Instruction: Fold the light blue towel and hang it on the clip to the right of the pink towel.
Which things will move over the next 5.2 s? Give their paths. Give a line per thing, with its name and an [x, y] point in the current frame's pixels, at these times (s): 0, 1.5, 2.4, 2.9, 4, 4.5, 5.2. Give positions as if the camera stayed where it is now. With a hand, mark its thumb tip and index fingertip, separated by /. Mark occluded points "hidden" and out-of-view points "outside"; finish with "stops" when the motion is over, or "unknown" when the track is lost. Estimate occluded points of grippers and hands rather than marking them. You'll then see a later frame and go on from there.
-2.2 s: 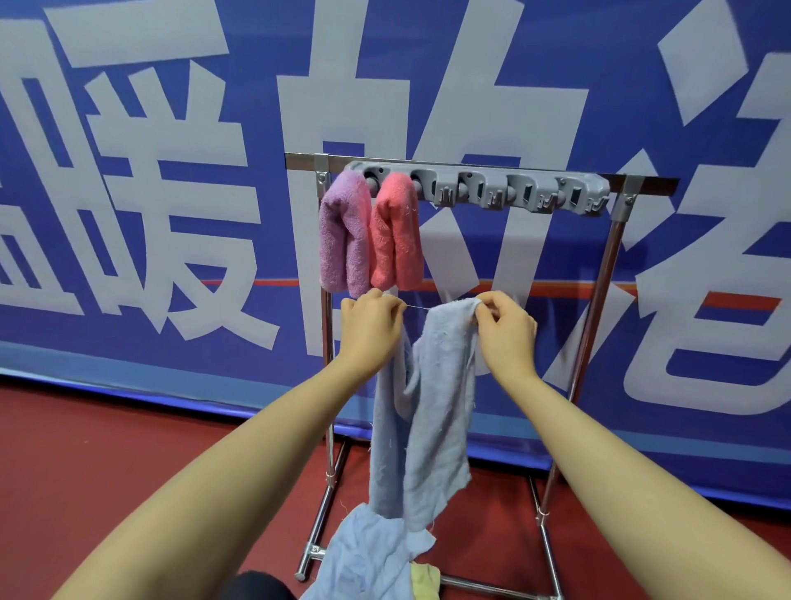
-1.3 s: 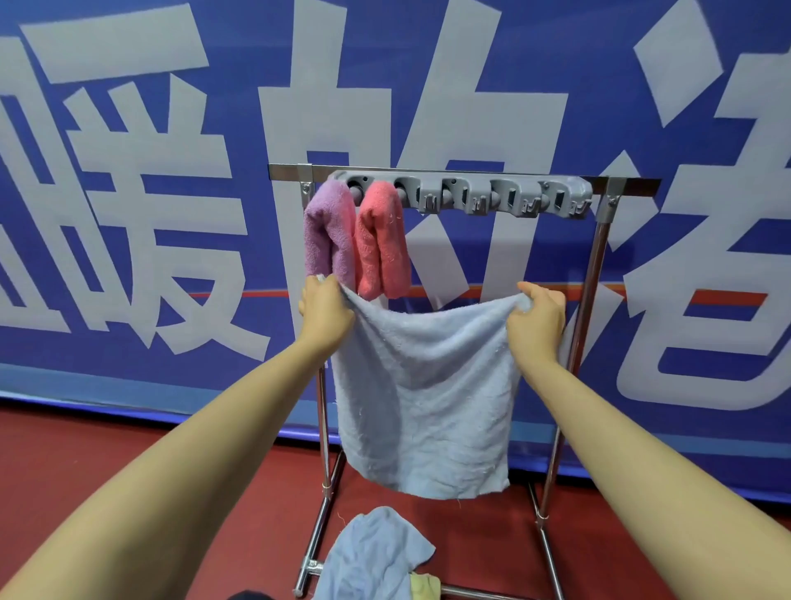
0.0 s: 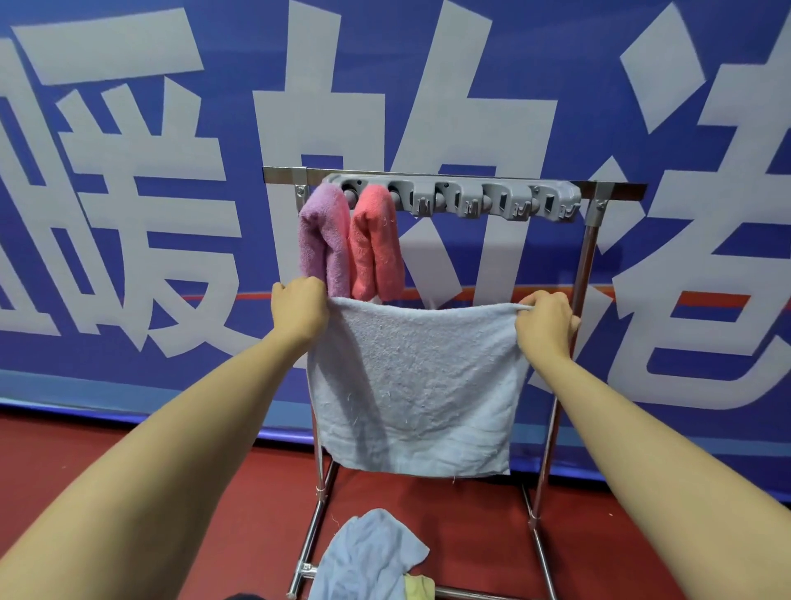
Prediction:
light blue towel: [415, 390] [411, 383] [412, 391] [417, 409] [425, 405] [455, 376] [410, 378]
left hand: [300, 304]/[316, 310] [296, 297]/[312, 301] [297, 305]/[305, 306] [385, 308]/[390, 312] [427, 336]/[435, 319] [418, 347]/[397, 342] [376, 280]/[378, 271]
right hand: [529, 311]/[521, 305] [524, 302]/[525, 297] [533, 316]/[521, 310] [472, 320]/[454, 316] [443, 306]/[438, 309] [495, 273]/[487, 279] [489, 300]/[476, 292]

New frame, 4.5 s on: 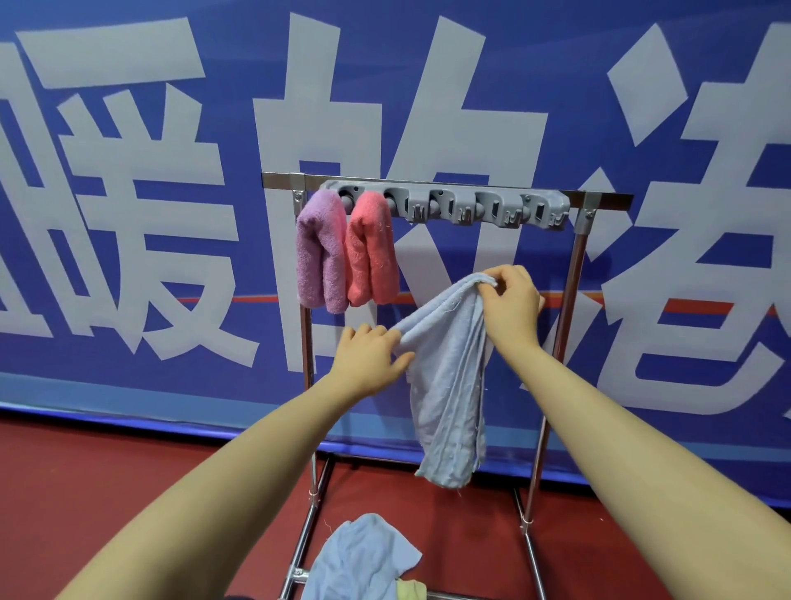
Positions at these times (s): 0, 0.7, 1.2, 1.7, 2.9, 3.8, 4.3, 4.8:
light blue towel: [447, 377] [404, 379] [422, 378] [426, 393] [413, 398] [419, 406] [430, 415] [420, 404]
left hand: [411, 349]/[391, 345] [372, 284]/[373, 275] [378, 289]/[384, 287] [419, 304]/[416, 281] [417, 332]/[417, 325] [399, 340]/[401, 332] [410, 329]/[405, 317] [400, 323]/[411, 299]
right hand: [487, 278]/[479, 283] [480, 304]/[468, 296] [452, 303]/[466, 281] [426, 304]/[429, 305] [452, 322]/[447, 322] [445, 341]/[453, 339] [446, 327]/[442, 309] [440, 320]/[443, 323]

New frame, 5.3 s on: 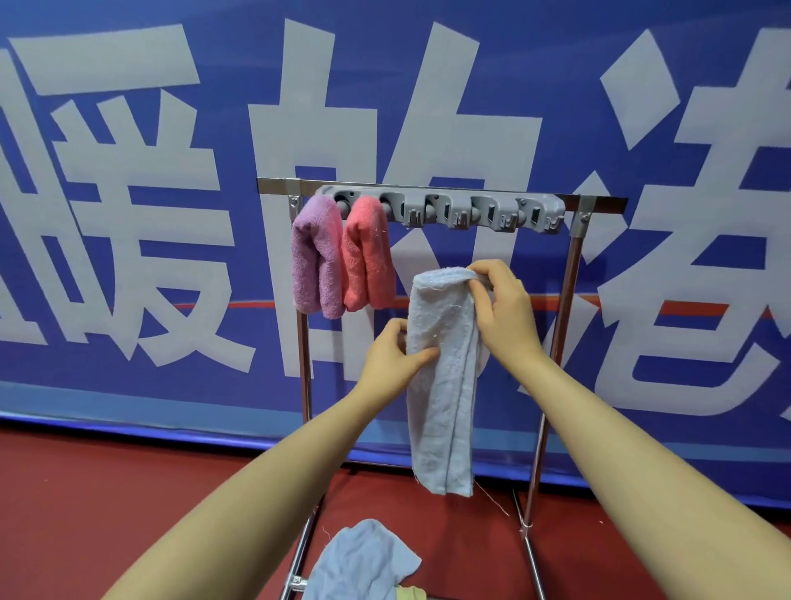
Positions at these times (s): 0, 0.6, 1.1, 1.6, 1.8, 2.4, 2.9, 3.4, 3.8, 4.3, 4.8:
light blue towel: [442, 377] [392, 339] [399, 337] [412, 309] [424, 284] [432, 215] [426, 194] [422, 221] [413, 230] [413, 242] [409, 244]
left hand: [435, 350]/[422, 333] [397, 304]/[394, 302] [398, 310]/[399, 305] [395, 316]/[392, 309] [402, 293]/[401, 277] [406, 219]/[407, 205] [394, 222]/[402, 196] [402, 229]/[411, 205] [396, 242]/[390, 231] [405, 242]/[395, 234] [358, 259]/[373, 255]
right hand: [473, 279]/[465, 277] [462, 340]/[452, 298] [432, 318]/[430, 305] [466, 299]/[454, 293] [477, 294]/[466, 274] [443, 229]/[452, 212] [440, 206]/[442, 197] [441, 239]/[434, 219] [442, 247]/[429, 243] [419, 260]/[416, 262] [383, 261]/[436, 242]

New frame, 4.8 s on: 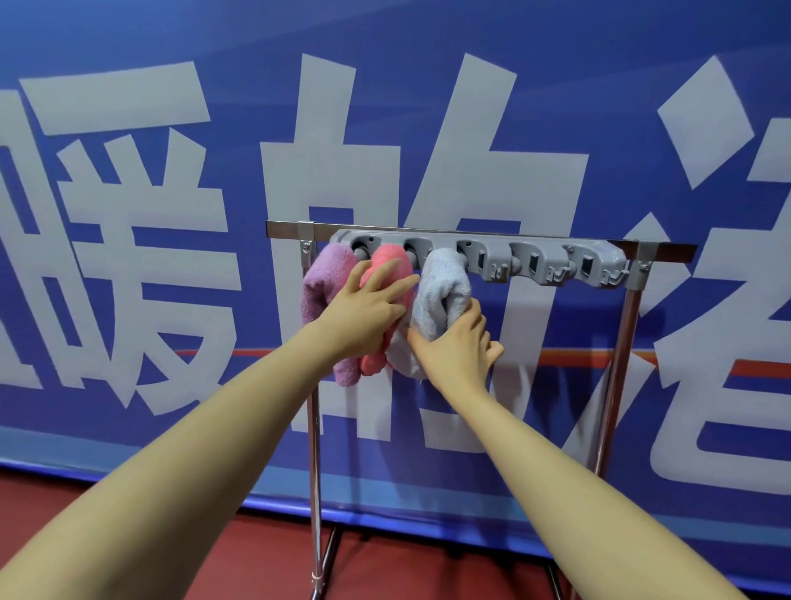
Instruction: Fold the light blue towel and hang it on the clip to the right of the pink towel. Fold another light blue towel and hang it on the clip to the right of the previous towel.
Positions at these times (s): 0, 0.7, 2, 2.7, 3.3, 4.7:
left hand: [379, 320]/[396, 313] [395, 325]/[407, 319] [395, 409]/[403, 365] [385, 593]/[385, 577] outside [404, 550]/[404, 545]
right hand: [408, 322]/[471, 298] [446, 345]/[465, 300] [470, 384]/[473, 365] [442, 570]/[434, 566] outside [439, 553]/[446, 564]

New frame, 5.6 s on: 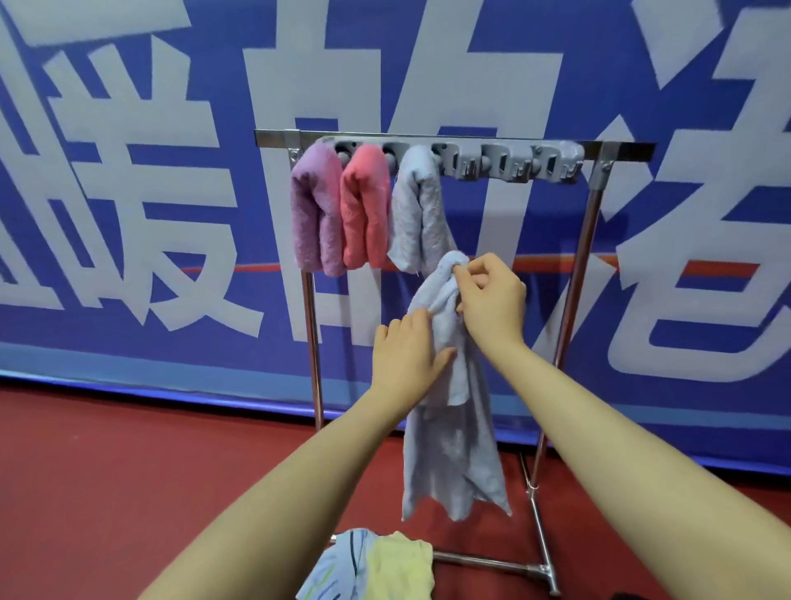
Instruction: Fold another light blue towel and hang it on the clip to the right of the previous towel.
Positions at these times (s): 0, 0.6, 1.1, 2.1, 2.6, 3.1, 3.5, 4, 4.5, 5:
light blue towel with tag: [451, 396] [417, 398] [399, 409] [408, 375] [402, 371] [381, 375] [386, 368] [413, 391] [410, 373] [386, 363]
left hand: [448, 343]/[424, 328] [408, 263]/[412, 264] [388, 254]/[392, 254] [437, 317]/[413, 315] [414, 301]/[401, 310] [404, 251]/[395, 276] [395, 249]/[374, 271] [393, 271]/[400, 270] [419, 278]/[411, 290] [388, 258]/[409, 254]
right hand: [462, 266]/[464, 284] [462, 300]/[462, 298] [412, 325]/[417, 337] [440, 231]/[439, 253] [454, 232]/[454, 243] [416, 308]/[426, 301] [432, 285]/[426, 293] [435, 262]/[435, 264] [425, 259]/[417, 256] [416, 295]/[417, 297]

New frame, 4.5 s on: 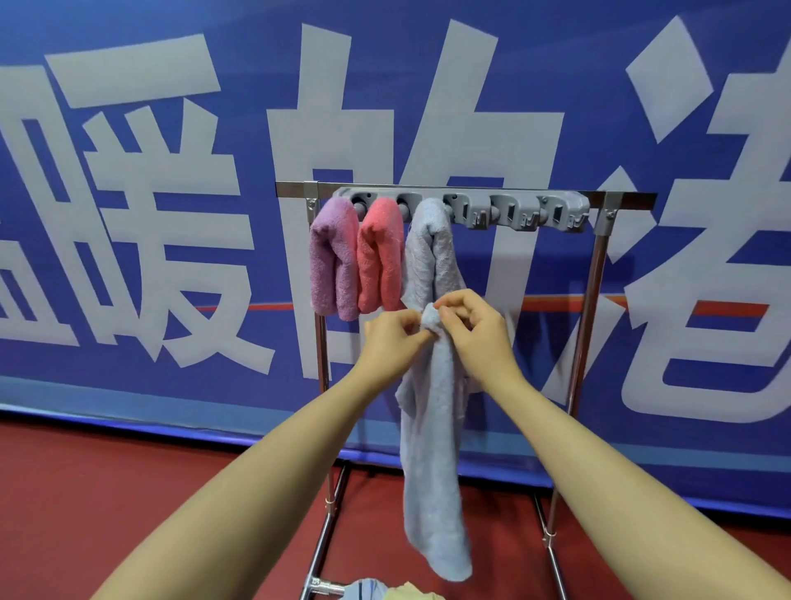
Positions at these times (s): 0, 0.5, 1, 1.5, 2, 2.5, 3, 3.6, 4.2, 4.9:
light blue towel with tag: [433, 433] [407, 422] [429, 401] [424, 432] [425, 461] [410, 414] [424, 453] [409, 449] [421, 436] [442, 435]
left hand: [434, 328]/[427, 338] [404, 309]/[425, 304] [376, 328]/[395, 318] [458, 342]/[430, 359] [438, 326]/[415, 351] [411, 314]/[411, 333] [387, 327]/[397, 326] [383, 343]/[413, 313] [408, 375]/[412, 363] [388, 344]/[389, 341]
right hand: [440, 310]/[434, 308] [431, 344]/[433, 346] [480, 300]/[470, 302] [456, 289]/[455, 283] [439, 352]/[448, 358] [458, 327]/[455, 346] [492, 326]/[471, 320] [426, 338]/[416, 348] [438, 314]/[429, 318] [471, 324]/[464, 332]

